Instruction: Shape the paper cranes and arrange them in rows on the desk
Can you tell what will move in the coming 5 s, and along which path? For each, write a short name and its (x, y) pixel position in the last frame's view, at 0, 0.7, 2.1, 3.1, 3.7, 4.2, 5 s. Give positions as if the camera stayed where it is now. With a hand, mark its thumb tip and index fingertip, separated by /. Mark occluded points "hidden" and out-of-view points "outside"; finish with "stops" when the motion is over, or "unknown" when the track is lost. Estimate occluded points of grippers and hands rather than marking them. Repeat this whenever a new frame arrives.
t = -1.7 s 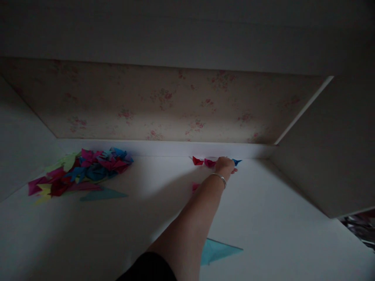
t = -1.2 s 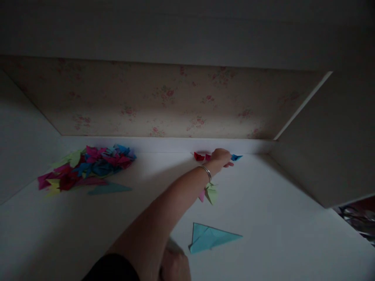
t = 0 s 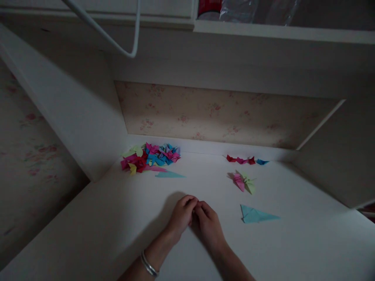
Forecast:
left hand: (197, 198)/(199, 203) (200, 200)/(201, 205) (200, 202)/(201, 206) (200, 202)/(201, 206) (199, 202)/(201, 206) (193, 195)/(193, 196) (183, 191)/(181, 190)
right hand: (195, 203)/(192, 211) (195, 208)/(193, 217) (196, 208)/(193, 219) (195, 208)/(192, 218) (195, 209)/(192, 217) (193, 202)/(189, 210) (176, 181)/(179, 178)

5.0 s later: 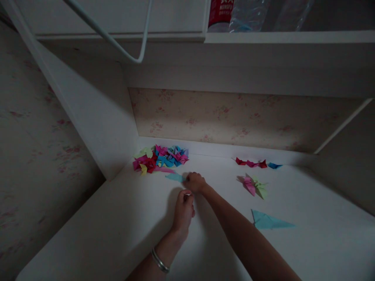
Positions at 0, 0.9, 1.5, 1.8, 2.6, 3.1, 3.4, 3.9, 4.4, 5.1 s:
light blue folded paper triangle: (176, 177) (210, 191) stops
left hand: (193, 194)/(191, 193) (209, 202)/(208, 209) stops
right hand: (186, 183)/(188, 180) (209, 208)/(205, 211) (208, 209)/(206, 215) stops

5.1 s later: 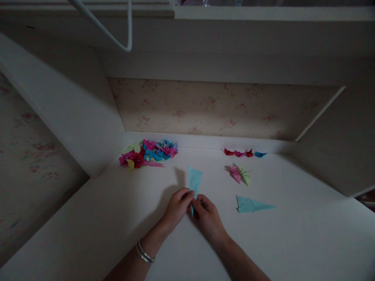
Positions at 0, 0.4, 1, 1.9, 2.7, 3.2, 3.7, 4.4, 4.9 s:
light blue folded paper triangle: (195, 181) (196, 181) (219, 182) (251, 206) (251, 202) (251, 202) (246, 206) stops
right hand: (193, 198)/(192, 206) (197, 195)/(193, 204) (230, 195)/(226, 196) (268, 200)/(267, 205) (266, 199)/(267, 205) (268, 201)/(266, 198) (242, 191)/(243, 200) (193, 198)/(192, 209) (191, 199)/(190, 210)

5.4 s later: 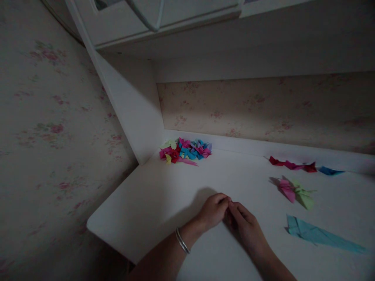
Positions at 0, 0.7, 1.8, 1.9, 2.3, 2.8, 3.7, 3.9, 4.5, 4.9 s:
left hand: (229, 200)/(232, 207) (229, 200)/(233, 207) (229, 200)/(233, 206) (229, 201)/(233, 207) (229, 201)/(233, 207) (229, 201)/(232, 208) (230, 198)/(233, 205) (221, 176)/(223, 180) (204, 152)/(206, 152) (207, 147)/(208, 144)

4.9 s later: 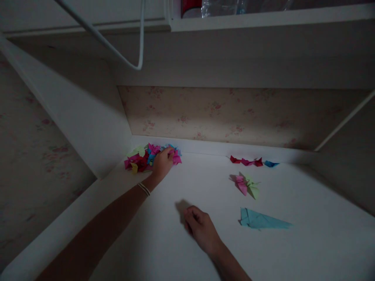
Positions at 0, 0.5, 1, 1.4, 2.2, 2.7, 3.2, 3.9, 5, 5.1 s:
magenta paper crane: (176, 158) (189, 200) (190, 206) (193, 205) (191, 208) (192, 208) (190, 208) stops
left hand: (173, 153)/(174, 149) (188, 192)/(185, 188) (186, 196)/(187, 194) (191, 202)/(194, 201) (188, 199)/(191, 202) (191, 213)/(194, 202) (187, 211)/(192, 198) stops
right hand: (185, 210)/(186, 222) (198, 201)/(194, 194) (197, 203)/(197, 193) (200, 201)/(197, 200) (197, 203)/(192, 203) (198, 202)/(195, 202) (196, 204)/(193, 200) stops

